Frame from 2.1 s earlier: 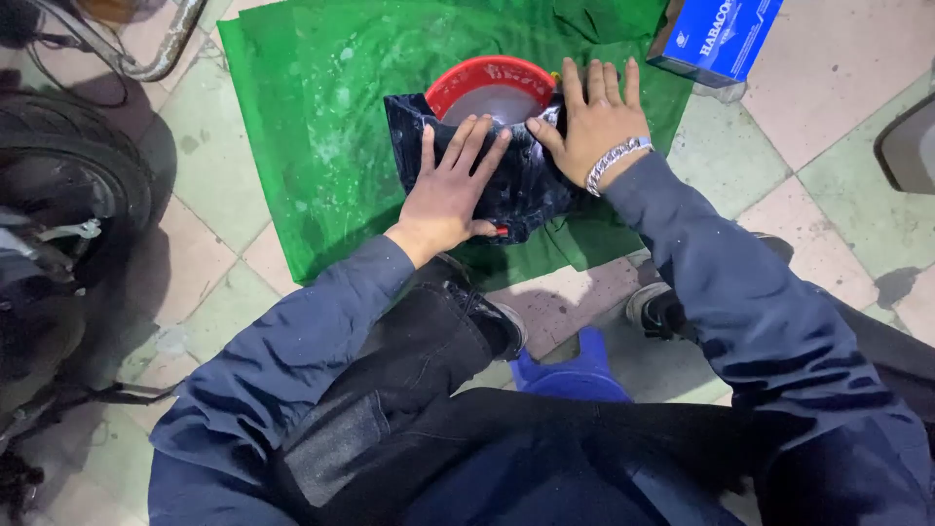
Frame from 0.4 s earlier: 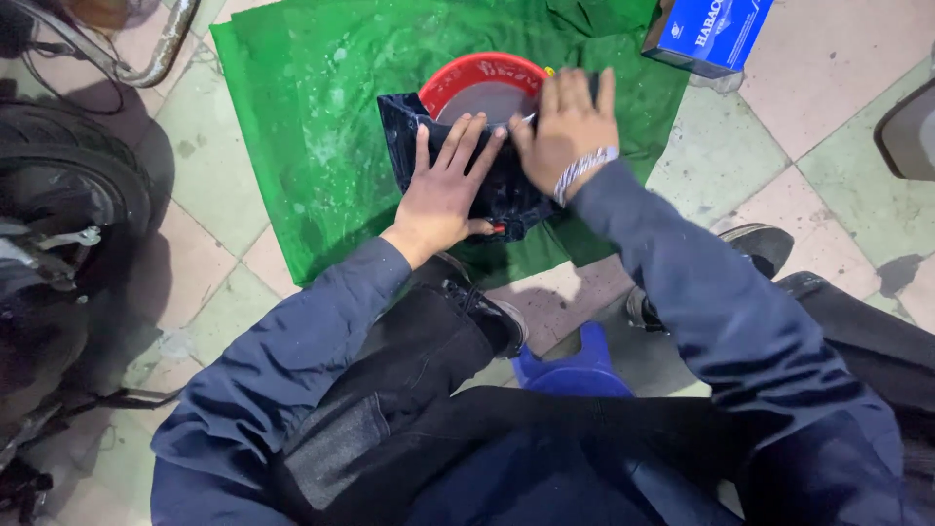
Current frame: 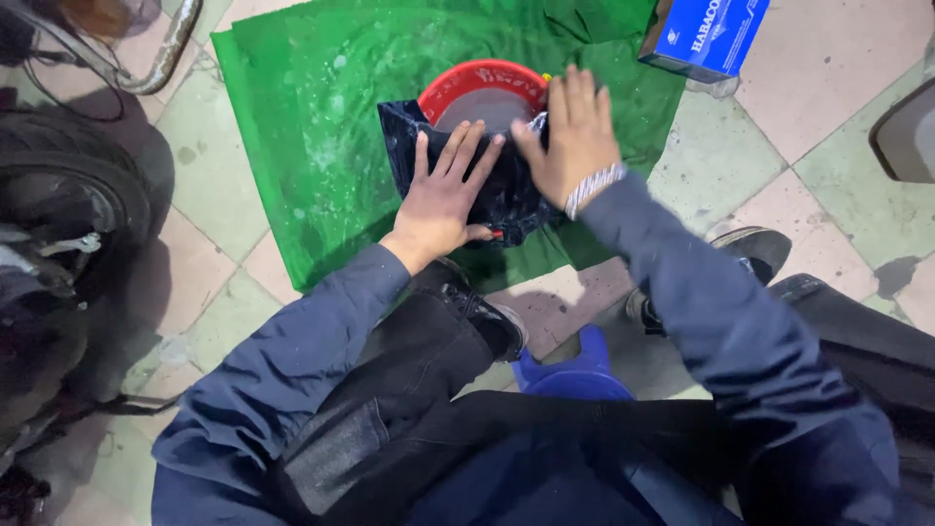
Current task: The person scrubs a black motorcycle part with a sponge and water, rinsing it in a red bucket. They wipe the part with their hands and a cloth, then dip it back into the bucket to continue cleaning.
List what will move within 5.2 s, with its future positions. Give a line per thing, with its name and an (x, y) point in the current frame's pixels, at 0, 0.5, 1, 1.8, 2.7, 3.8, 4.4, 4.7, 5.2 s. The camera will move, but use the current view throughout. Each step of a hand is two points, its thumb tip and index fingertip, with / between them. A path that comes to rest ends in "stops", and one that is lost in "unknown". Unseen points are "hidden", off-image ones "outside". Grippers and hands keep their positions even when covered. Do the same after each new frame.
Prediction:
small gray sanding sponge: hidden (553, 130) (553, 159) (580, 136) (580, 177) (571, 208) (559, 190) (557, 121) (541, 126)
right hand: (515, 122)/(555, 76) (501, 183)/(547, 123) (503, 219)/(540, 161) (527, 167)/(568, 115) (514, 209)/(567, 166) (511, 225)/(570, 206) (494, 236)/(548, 185) (494, 174)/(545, 118) (486, 194)/(517, 132)

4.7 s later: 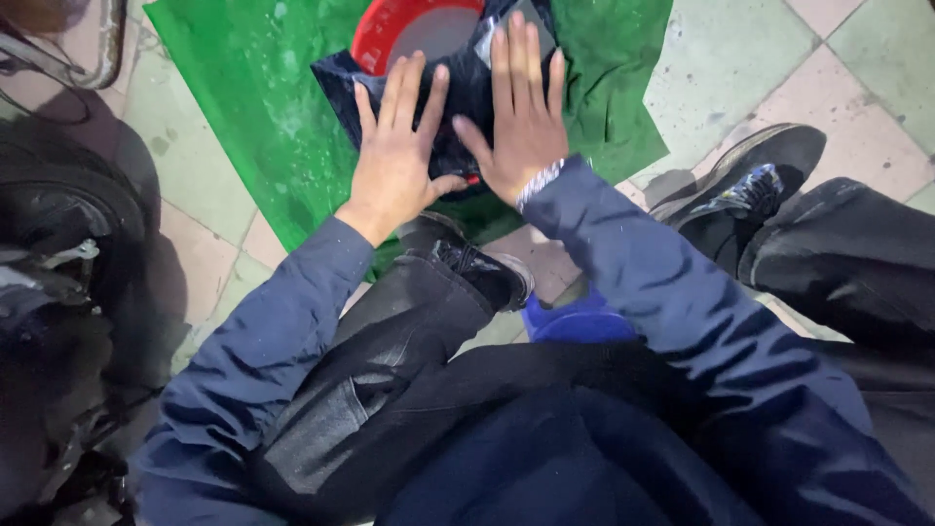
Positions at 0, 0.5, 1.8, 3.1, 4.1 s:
small gray sanding sponge: (513, 37) (490, 46) outside (526, 96) (548, 108)
right hand: (451, 114)/(498, 35) (443, 140)/(464, 59) (468, 54)/outside (474, 144)/(528, 83) (498, 150)/(555, 98)

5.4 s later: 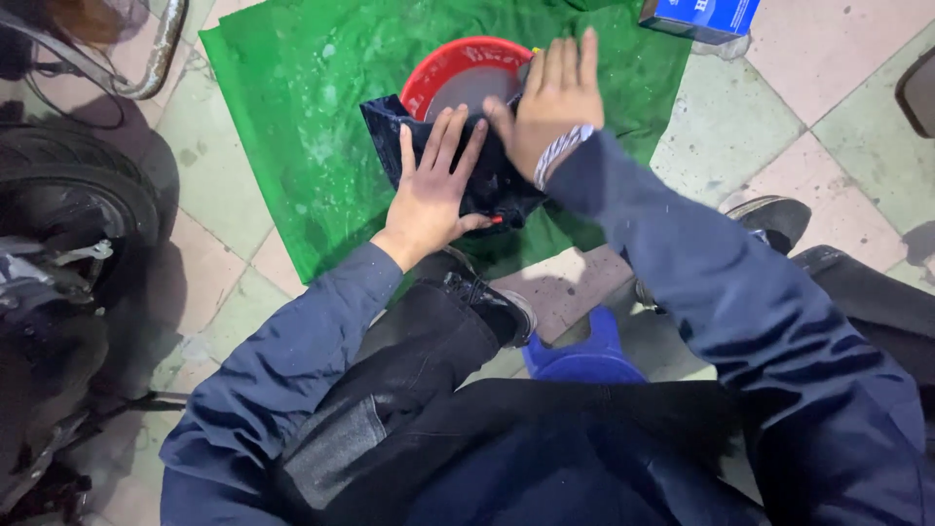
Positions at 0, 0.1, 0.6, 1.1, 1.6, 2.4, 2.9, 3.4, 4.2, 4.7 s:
glossy black motorcycle panel: (485, 158) (484, 159) (484, 158) (485, 158) (486, 159) (488, 158) (488, 164) (458, 167) (334, 157) (384, 156)
small gray sanding sponge: hidden hidden hidden hidden hidden (554, 95) (544, 138) (543, 116) (504, 107) (480, 101)
left hand: (488, 227)/(481, 124) (489, 228)/(481, 122) (490, 228)/(480, 124) (493, 225)/(482, 124) (491, 226)/(482, 124) (483, 225)/(484, 123) (475, 224)/(488, 123) (472, 228)/(487, 128) (383, 208)/(290, 119) (421, 227)/(361, 130)
right hand: (481, 103)/(538, 45) (474, 109)/(533, 51) (463, 134)/(520, 66) (469, 109)/(536, 47) (494, 72)/(552, 30) (488, 161)/(544, 97) (516, 165)/(560, 123) (523, 139)/(546, 113) (498, 116)/(497, 117) (519, 116)/(487, 66)

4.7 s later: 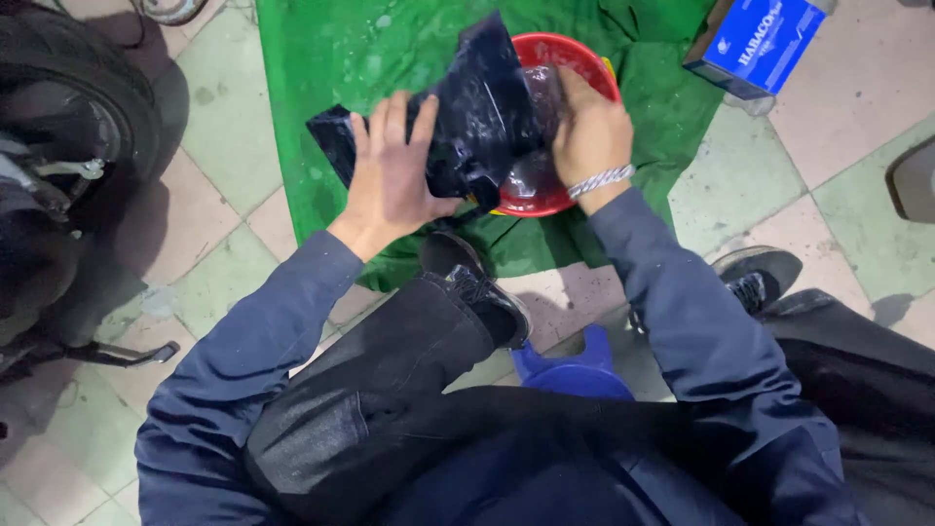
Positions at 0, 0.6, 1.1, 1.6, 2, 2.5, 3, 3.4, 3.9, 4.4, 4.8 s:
glossy black motorcycle panel: (443, 129) (480, 122) (540, 136) (538, 149) (537, 149) (538, 148) stops
small gray sanding sponge: (544, 96) (554, 79) (588, 127) (600, 87) (590, 89) (570, 124) (591, 122) (618, 119) (610, 162) (615, 171) (618, 184)
left hand: (461, 207)/(428, 97) (480, 205)/(473, 89) (516, 206)/(538, 93) (525, 218)/(549, 109) (524, 217)/(544, 97) (523, 207)/(542, 99) (529, 218)/(542, 101) (534, 219)/(544, 101) (524, 215)/(549, 98) (536, 217)/(546, 100) (538, 215)/(547, 99)
right hand: (577, 119)/(559, 64) (485, 174)/(513, 101) (531, 195)/(576, 128) (540, 149)/(584, 88) (535, 146)/(584, 78) (520, 184)/(547, 124) (543, 164)/(586, 110) (569, 154)/(620, 107) (558, 187)/(618, 147) (584, 193)/(628, 157) (587, 199)/(632, 169)

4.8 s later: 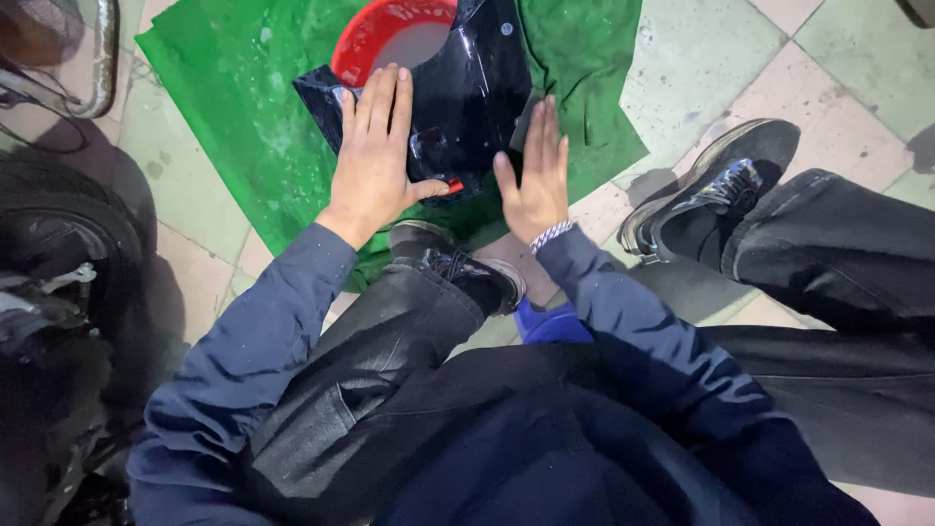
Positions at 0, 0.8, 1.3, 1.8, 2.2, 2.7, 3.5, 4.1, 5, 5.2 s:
small gray sanding sponge: (529, 129) (480, 38) hidden hidden hidden hidden hidden hidden hidden hidden
right hand: (501, 156)/(539, 107) (439, 109)/(469, 28) (414, 50)/outside (442, 41)/outside (451, 60)/outside (459, 60)/(447, 15) (475, 26)/(465, 6) (465, 66)/(443, 45) (472, 43)/(457, 21) (474, 21)/(462, 7)

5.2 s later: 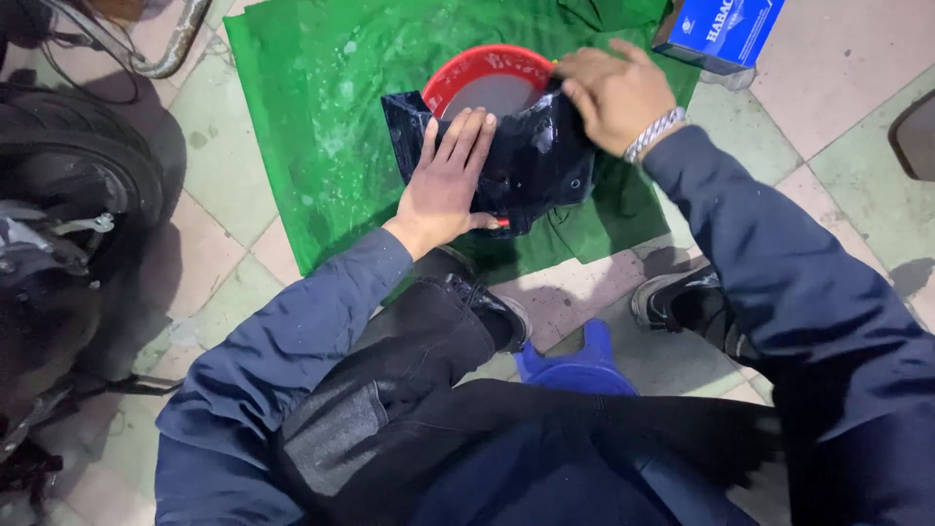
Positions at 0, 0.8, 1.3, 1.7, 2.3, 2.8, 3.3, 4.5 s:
small gray sanding sponge: hidden hidden hidden hidden (515, 141) (524, 137) (514, 162) (526, 180)
right hand: (565, 84)/(554, 70) (569, 80)/(558, 63) (560, 90)/(549, 72) (544, 118)/(532, 92) (532, 155)/(519, 121) (524, 171)/(514, 140) (521, 202)/(503, 174) (545, 203)/(516, 202)

